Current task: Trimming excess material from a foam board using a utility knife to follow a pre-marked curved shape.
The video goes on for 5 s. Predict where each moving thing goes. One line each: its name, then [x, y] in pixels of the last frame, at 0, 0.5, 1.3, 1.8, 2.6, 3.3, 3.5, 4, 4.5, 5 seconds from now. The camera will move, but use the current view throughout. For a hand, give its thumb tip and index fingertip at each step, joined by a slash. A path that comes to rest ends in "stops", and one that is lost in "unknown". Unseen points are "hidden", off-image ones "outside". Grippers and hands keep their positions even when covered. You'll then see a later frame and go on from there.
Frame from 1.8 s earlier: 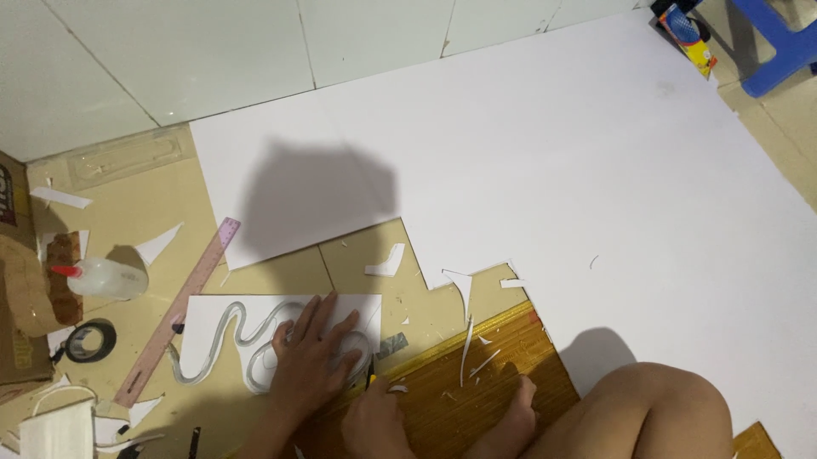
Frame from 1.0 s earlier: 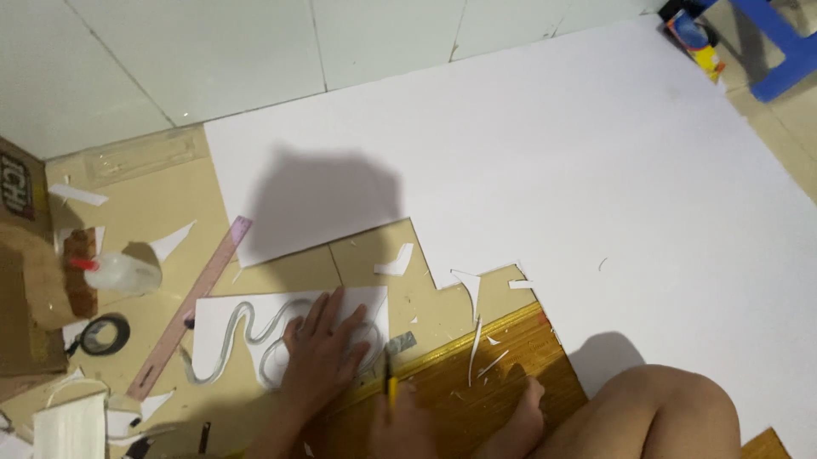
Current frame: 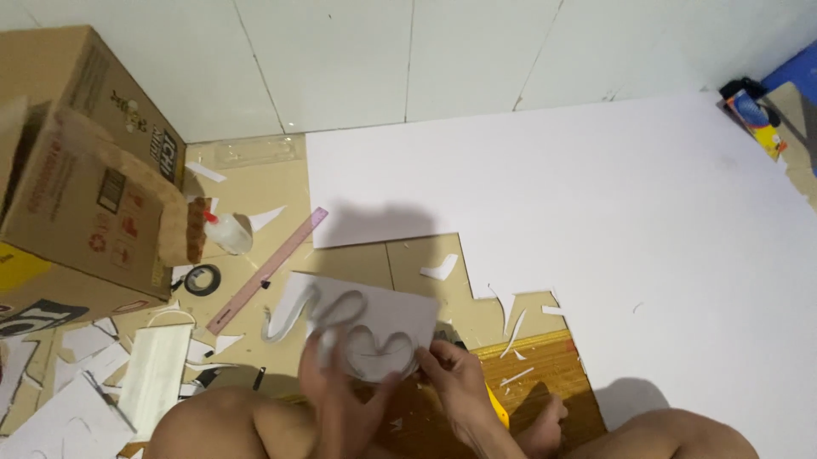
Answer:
white foam board piece with curved raised strip: [360, 325] [349, 318] [352, 335] [317, 306] [387, 285] [373, 265] [371, 266] [369, 265] [372, 266] [377, 267]
yellow utility knife: [495, 405] [495, 405] [495, 405] [495, 405] [449, 357] [317, 304] [311, 304] [310, 306] [324, 306] [350, 323]
small pointed white foam offcut: hidden hidden hidden [376, 399] [440, 429] stops
left hand: [393, 376]/[354, 333] [350, 361]/[351, 349] [338, 361]/[341, 354] [319, 340]/[325, 332] [356, 301]/[360, 293] [349, 299]/[341, 265] [343, 312]/[341, 276] [340, 314]/[344, 280] [338, 318]/[343, 280] [344, 315]/[341, 276]
right hand: [417, 356]/[407, 358] [415, 382]/[412, 372] [431, 390]/[424, 383] [386, 407]/[382, 394] [448, 391]/[471, 364] [385, 340]/[369, 315] [380, 341]/[364, 312] [375, 341]/[360, 312] [377, 342]/[362, 312] [385, 362]/[372, 326]

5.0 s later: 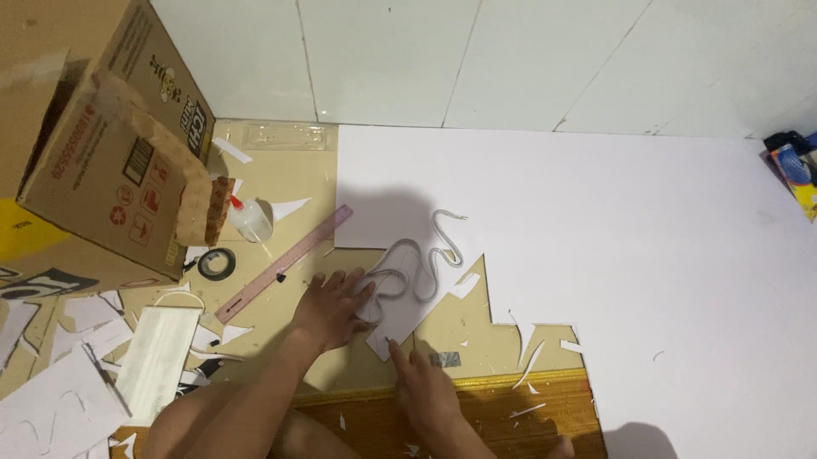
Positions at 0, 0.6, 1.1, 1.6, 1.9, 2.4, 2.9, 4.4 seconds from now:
white foam board piece with curved raised strip: [408, 280] [412, 277] [428, 288] [393, 277] [391, 293] [384, 270] [388, 293] [376, 295]
yellow utility knife: [392, 347] [425, 378] [472, 407] [518, 448] [518, 448] [518, 448] [518, 448] [438, 381]
left hand: [366, 324]/[368, 283] [369, 319]/[372, 278] [412, 311]/[378, 268] [397, 312]/[366, 296] [395, 323]/[370, 311] [398, 315]/[357, 304] [311, 276]/[322, 266] [343, 320]/[337, 312]
right hand: [405, 380]/[394, 341] [423, 399]/[412, 359] [458, 415]/[463, 381] [420, 365]/[420, 348] [431, 362]/[431, 347] [463, 348]/[461, 354] [627, 318]/[558, 293] [441, 400]/[431, 370]

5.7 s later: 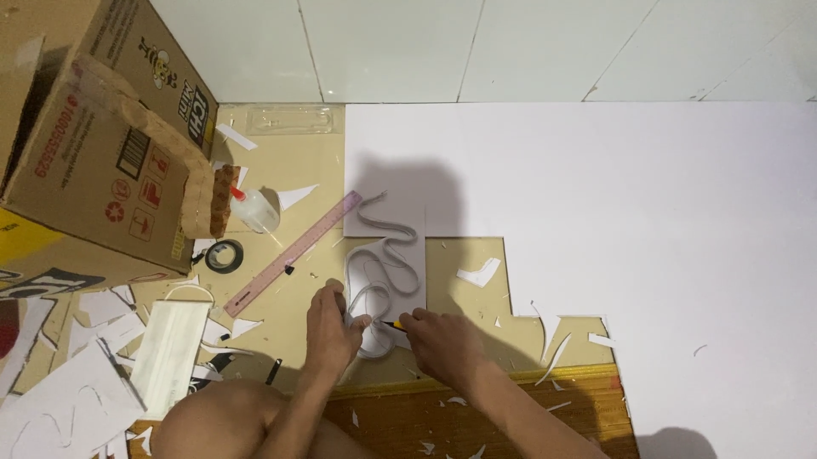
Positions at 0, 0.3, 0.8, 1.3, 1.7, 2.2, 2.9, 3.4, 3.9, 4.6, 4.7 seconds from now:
white foam board piece with curved raised strip: [386, 273] [388, 273] [391, 275] [392, 274] [396, 277] [396, 277] [403, 320] [416, 323] [412, 302] stops
yellow utility knife: [397, 325] [398, 326] [407, 339] [403, 356] [396, 383] [476, 410] outside outside [474, 408] [380, 313] [374, 307]
left hand: [364, 320]/[344, 291] [364, 319]/[342, 295] [367, 318]/[344, 304] [368, 317]/[347, 304] [368, 319]/[348, 306] [359, 315]/[350, 308] [368, 380]/[349, 342] [374, 373]/[373, 338] [359, 299]/[366, 279] [339, 311]/[354, 261] [339, 323]/[356, 265]
right hand: [416, 332]/[417, 324] [416, 343]/[415, 334] [418, 353]/[421, 347] [403, 378]/[405, 380] [393, 401]/[395, 403] [480, 426]/[486, 402] [433, 398]/[424, 385] [438, 410]/[436, 398] [480, 425]/[473, 387] [385, 326]/[381, 303] [380, 319]/[375, 303]

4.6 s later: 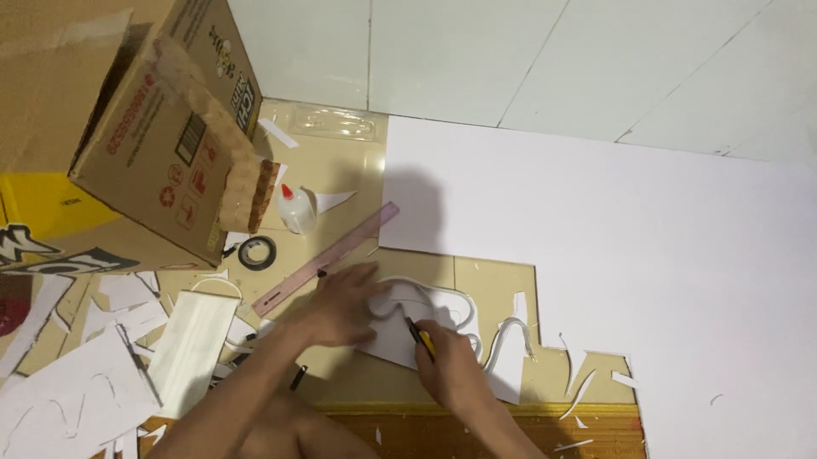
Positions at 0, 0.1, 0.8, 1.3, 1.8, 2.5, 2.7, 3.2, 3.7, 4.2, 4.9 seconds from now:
white foam board piece with curved raised strip: [440, 329] [440, 326] [448, 332] [446, 332] [445, 334] [449, 338] [451, 336] [465, 340] [471, 327] [506, 357] [467, 322]
yellow utility knife: [424, 339] [415, 332] [407, 329] [406, 333] [413, 355] [422, 386] [425, 394] outside outside stops
left hand: [373, 331]/[391, 281] [371, 343]/[393, 285] [378, 344]/[395, 289] [378, 343]/[392, 290] [379, 343]/[393, 289] [379, 341]/[397, 290] [378, 340]/[396, 289] [435, 342]/[444, 281] [455, 357]/[426, 306] [512, 397]/[496, 386] [457, 347]/[433, 348]
right hand: [424, 352]/[420, 327] [417, 344]/[412, 326] [413, 341]/[410, 332] [414, 349]/[411, 348] [414, 372]/[414, 372] [413, 396]/[417, 391] [412, 403]/[418, 404] [477, 451]/[478, 438] [427, 435]/[434, 405] [489, 444]/[482, 419] [597, 430]/[596, 434]

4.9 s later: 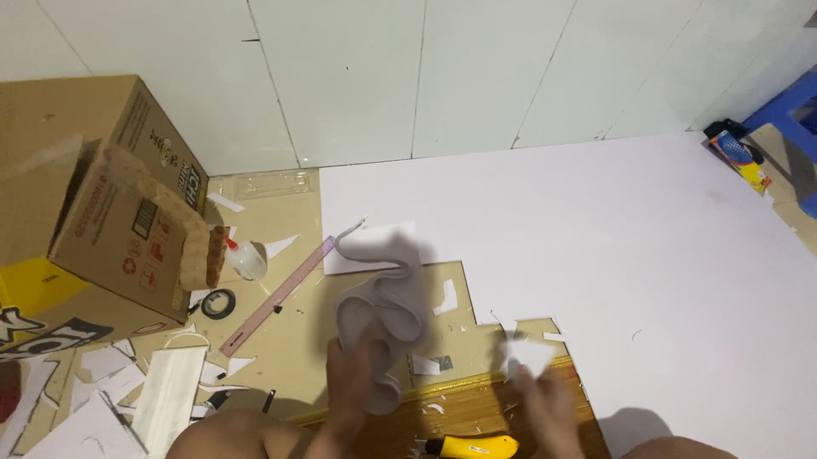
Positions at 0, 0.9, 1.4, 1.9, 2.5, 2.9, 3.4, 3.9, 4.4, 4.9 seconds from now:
white foam board piece with curved raised strip: [380, 312] [358, 316] [367, 300] [370, 303] [375, 306] [379, 306] [380, 307] [379, 308] [369, 308] [372, 316]
yellow utility knife: [472, 446] [458, 401] [435, 393] [383, 363] [395, 350] [394, 349] [400, 358] [422, 386] [438, 341] [422, 348]
larger white foam offcut: [527, 357] [560, 344] stops
left hand: [372, 333]/[359, 343] [347, 353]/[356, 350] [337, 321]/[339, 317] [348, 385]/[349, 343] [374, 389]/[369, 348] [374, 394]/[370, 347] [378, 396]/[372, 348] [379, 394]/[372, 349] [380, 381]/[356, 355] [354, 359]/[346, 345]
right hand: [511, 378]/[516, 384] [464, 421]/[469, 412] [444, 411]/[440, 390] [397, 395]/[391, 367] [413, 384]/[406, 356] [414, 386]/[404, 358] [410, 394]/[404, 367] [425, 423]/[419, 389] [414, 368]/[416, 370] [397, 373]/[402, 369]

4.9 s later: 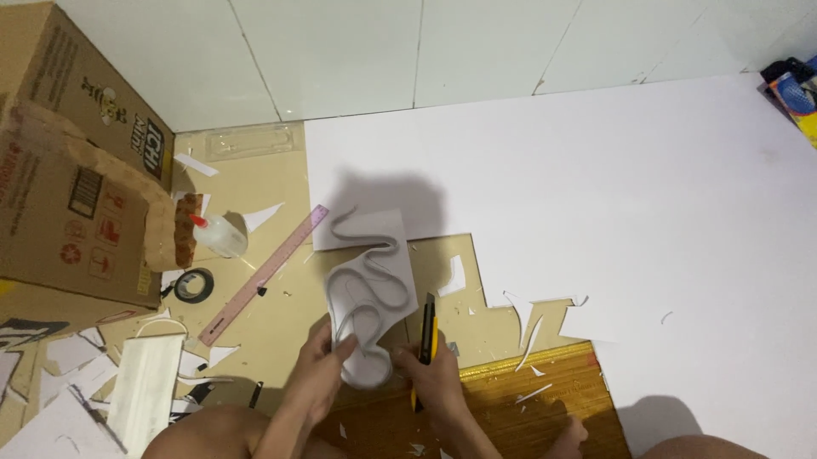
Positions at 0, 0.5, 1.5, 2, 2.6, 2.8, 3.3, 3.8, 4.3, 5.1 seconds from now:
white foam board piece with curved raised strip: [371, 291] [377, 282] [302, 294] [305, 290] [305, 295] [306, 293] [329, 315] [349, 330] [367, 313] [378, 344]
yellow utility knife: [428, 342] [442, 356] [418, 355] [395, 345] [400, 389] [444, 396] [441, 366] [465, 353] [514, 355] [523, 353]
left hand: [352, 341]/[343, 322] [356, 354]/[356, 320] [375, 360]/[356, 315] [373, 366]/[366, 327] [374, 370]/[368, 332] [374, 372]/[367, 331] [402, 395]/[384, 355] [339, 374]/[334, 351] [357, 368]/[356, 348] [365, 392]/[357, 356]
right hand: [399, 355]/[405, 350] [413, 363]/[420, 355] [424, 370]/[416, 341] [404, 365]/[397, 339] [410, 409]/[404, 379] [443, 415]/[448, 377] [418, 381]/[418, 379] [435, 364]/[444, 365] [480, 356]/[488, 351] [486, 353]/[495, 352]

